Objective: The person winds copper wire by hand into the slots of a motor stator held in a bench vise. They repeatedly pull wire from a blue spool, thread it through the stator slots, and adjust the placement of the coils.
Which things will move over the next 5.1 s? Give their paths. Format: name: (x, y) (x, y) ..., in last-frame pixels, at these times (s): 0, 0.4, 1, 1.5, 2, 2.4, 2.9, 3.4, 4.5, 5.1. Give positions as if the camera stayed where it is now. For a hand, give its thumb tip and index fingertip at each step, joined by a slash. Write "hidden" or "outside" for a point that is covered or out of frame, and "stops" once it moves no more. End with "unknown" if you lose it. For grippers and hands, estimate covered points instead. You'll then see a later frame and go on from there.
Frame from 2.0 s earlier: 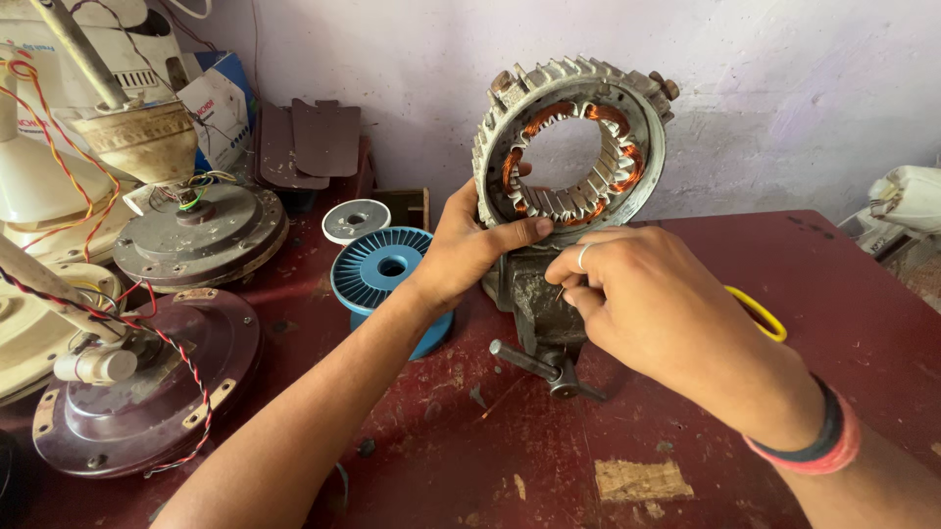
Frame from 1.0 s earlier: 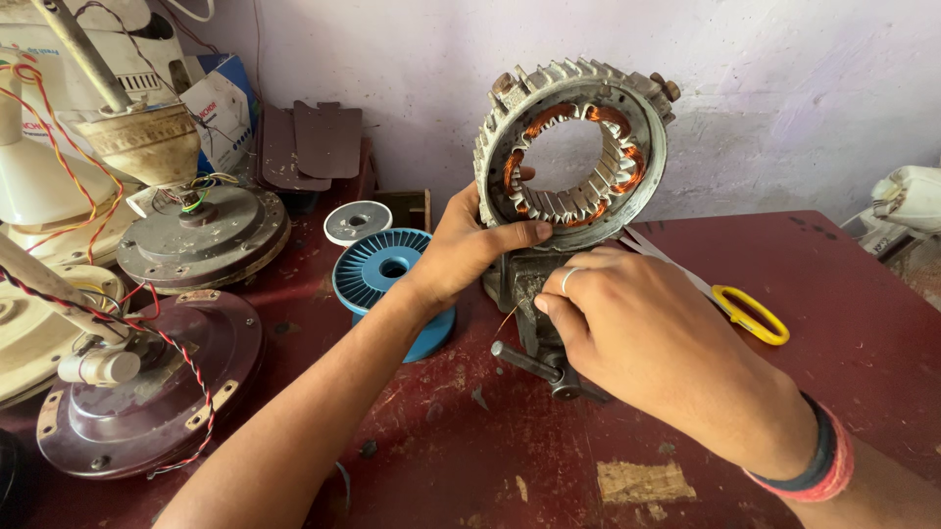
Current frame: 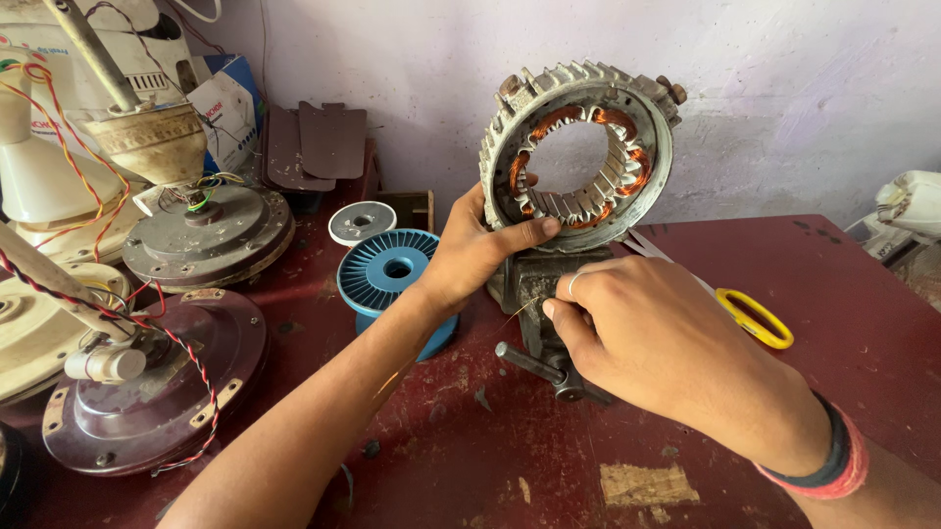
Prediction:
thin copper wire strand: (526, 307) (529, 315) (521, 401) (567, 328) (573, 325) (573, 336) (577, 338) (576, 349) (578, 335) (588, 330)
left hand: (553, 228)/(535, 187) (551, 228)/(535, 184) (555, 232)/(533, 183) (555, 229)/(535, 184) (560, 233)/(538, 185) (563, 235)/(543, 187) (566, 231)/(543, 184) stops
right hand: (546, 312)/(575, 323) (551, 316)/(580, 327) (575, 479)/(603, 470) (676, 175)/(688, 85) (595, 216)/(601, 153) (590, 227)/(599, 170) (589, 228)/(591, 186) (588, 225)/(589, 177) (731, 131)/(743, 132) (586, 343)/(576, 334)

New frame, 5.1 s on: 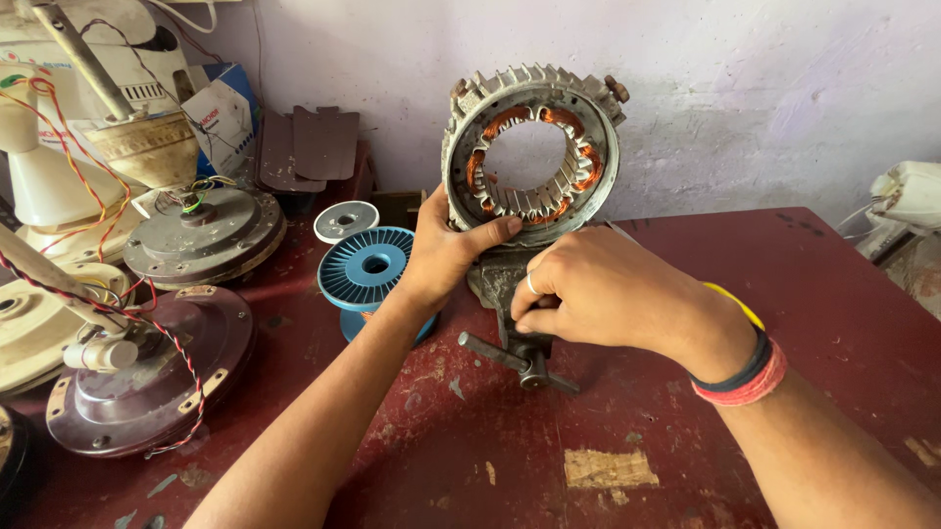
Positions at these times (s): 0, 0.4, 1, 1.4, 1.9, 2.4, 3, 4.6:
thin copper wire strand: (526, 316) (523, 364) (535, 398) (512, 363) (506, 318) (503, 303) (507, 323) hidden
left hand: (517, 224)/(500, 185) (516, 225)/(499, 185) (514, 225)/(498, 184) (515, 225)/(498, 187) (513, 221)/(497, 183) (514, 213)/(494, 173) (512, 213)/(498, 172) (490, 246)/(485, 173)
right hand: (523, 327)/(517, 320) (534, 365)/(558, 364) (573, 373)/(527, 348) (602, 164)/(605, 112) (533, 209)/(553, 144) (534, 216)/(560, 144) (584, 168)/(574, 135) unknown

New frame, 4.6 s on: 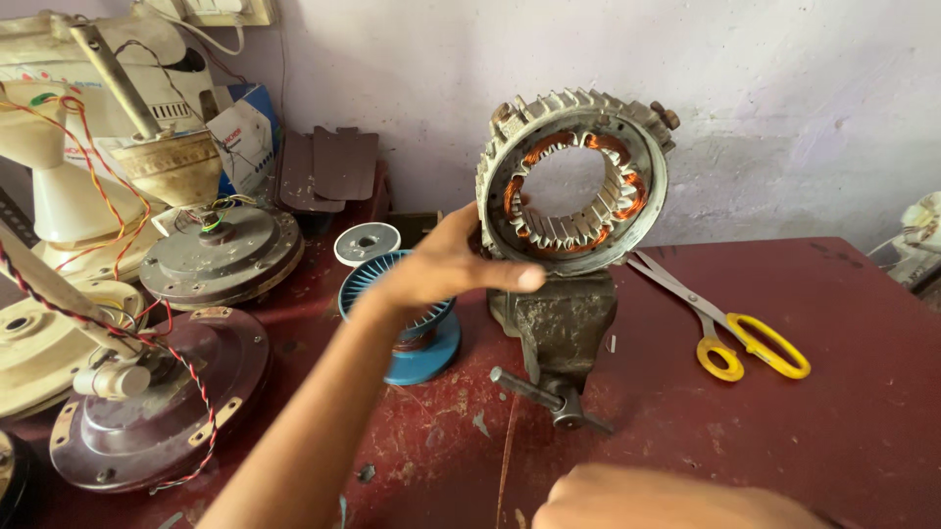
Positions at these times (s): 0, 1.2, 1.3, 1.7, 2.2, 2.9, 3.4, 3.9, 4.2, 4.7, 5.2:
blue wire spool: (404, 323) (318, 193) (309, 141) (467, 120) (339, 172) (276, 97) (365, 97) (327, 143) (358, 180) (391, 333) (388, 359)
thin copper wire strand: hidden (310, 334) (342, 318) (475, 253) (580, 323) (574, 304) (570, 290) (544, 459) (557, 499) (563, 445) (607, 490)
left hand: (532, 285)/(521, 207) (290, 244)/(280, 56) (274, 186)/(268, 27) (423, 128)/outside (162, 92)/(283, 55) (90, 70)/(201, 37) (218, 61)/(280, 50) (136, 76)/(239, 33) (349, 153)/(316, 68) (434, 349)/(432, 231) (427, 395)/(423, 269)

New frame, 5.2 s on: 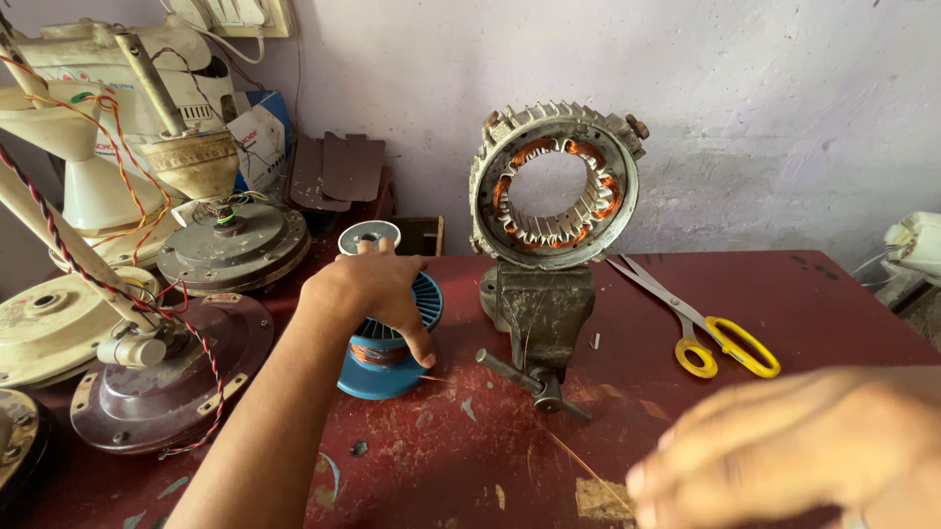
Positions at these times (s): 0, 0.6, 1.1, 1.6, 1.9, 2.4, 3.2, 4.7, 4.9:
blue wire spool: (385, 338) (375, 311) stops
thin copper wire strand: (573, 453) (534, 337) (530, 335) (532, 335) (533, 337) (534, 336) (550, 335) (548, 366) (544, 369)
left hand: (419, 370)/(421, 261) (535, 243)/(502, 168) (538, 252)/(523, 199) (537, 252)/(520, 195) (538, 253)/(523, 201) (539, 252)/(522, 205) (536, 248)/(520, 208) (543, 245)/(521, 193) (542, 246)/(521, 192)
right hand: outside/(694, 512) (618, 196)/(624, 128) (554, 245)/(575, 181) (638, 199)/(625, 159) (628, 238)/(622, 210) (544, 333)/(522, 311) (534, 481)/(561, 479) (621, 213)/(631, 203) (577, 337)/(553, 323)

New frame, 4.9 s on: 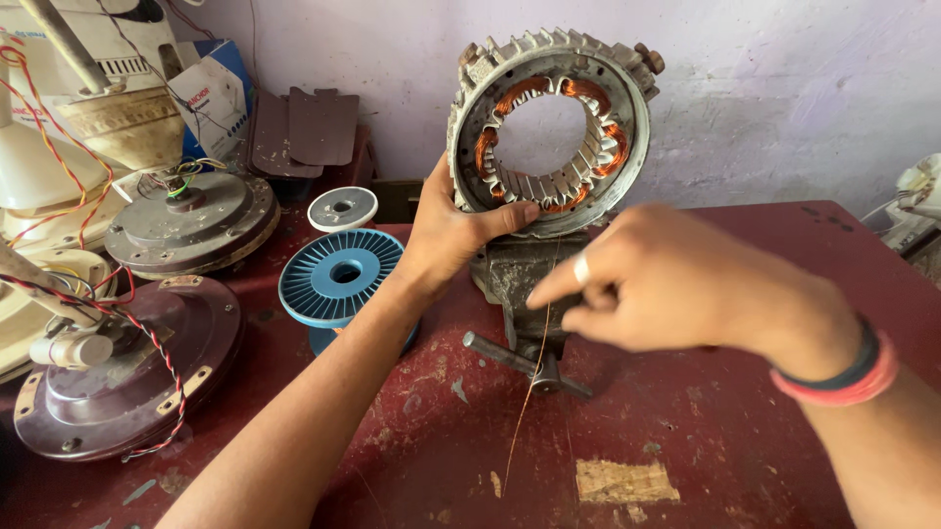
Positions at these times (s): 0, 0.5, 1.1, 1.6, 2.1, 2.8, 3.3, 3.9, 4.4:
thin copper wire strand: (540, 356) (496, 429) (534, 391) (549, 397) (563, 297) (550, 163) (462, 284) (525, 278) (515, 257)
left hand: (534, 211)/(508, 146) (541, 215)/(491, 137) (540, 223)/(495, 133) (541, 227)/(495, 136) (511, 193)/(502, 149) (533, 202)/(476, 137) (508, 153)/(444, 146) (537, 202)/(513, 201) (526, 202)/(523, 191)
right hand: (578, 318)/(549, 302) (530, 411)/(533, 405) (510, 335)/(517, 325) (543, 321)/(532, 309) (580, 204)/(576, 193) (576, 193)/(578, 171) (566, 230)/(562, 204) (552, 217)/(546, 214) (552, 198)/(565, 191)

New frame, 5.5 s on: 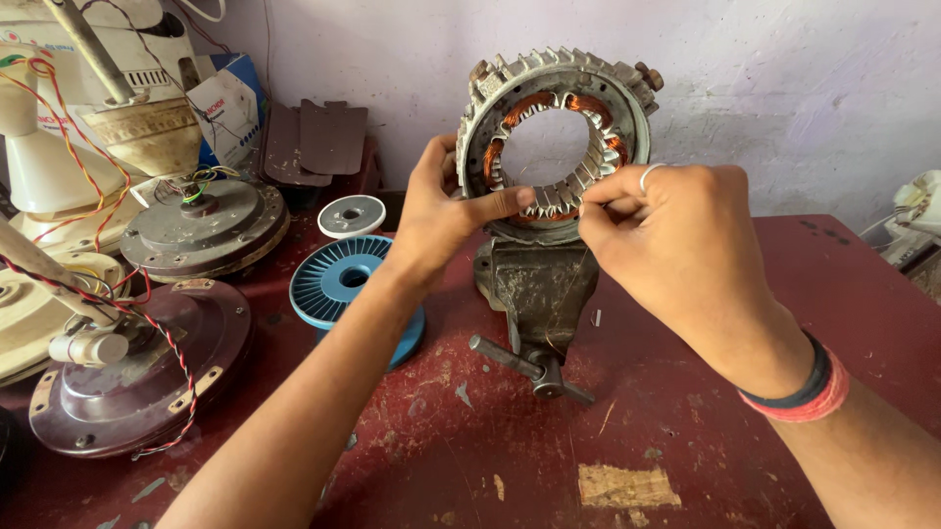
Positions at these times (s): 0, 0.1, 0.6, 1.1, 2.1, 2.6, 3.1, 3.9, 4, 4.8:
thin copper wire strand: (576, 213) (576, 215) (556, 278) (560, 274) (525, 184) (515, 240) (519, 238) (505, 273) (508, 275) (535, 292)
left hand: (532, 195)/(483, 140) (530, 192)/(488, 149) (524, 188)/(494, 163) (523, 190)/(493, 164) (525, 224)/(512, 167) (516, 215)/(522, 176) (520, 221)/(526, 182) (522, 219)/(515, 172) (523, 221)/(516, 171) (519, 221)/(525, 183)
right hand: (590, 204)/(585, 192) (586, 216)/(582, 205) (587, 226)/(578, 212) (559, 171)/(555, 148) (561, 187)/(544, 181) (551, 194)/(534, 183) (559, 198)/(542, 190) (561, 301)/(519, 269) (558, 293)/(522, 270) (551, 256)/(551, 246)

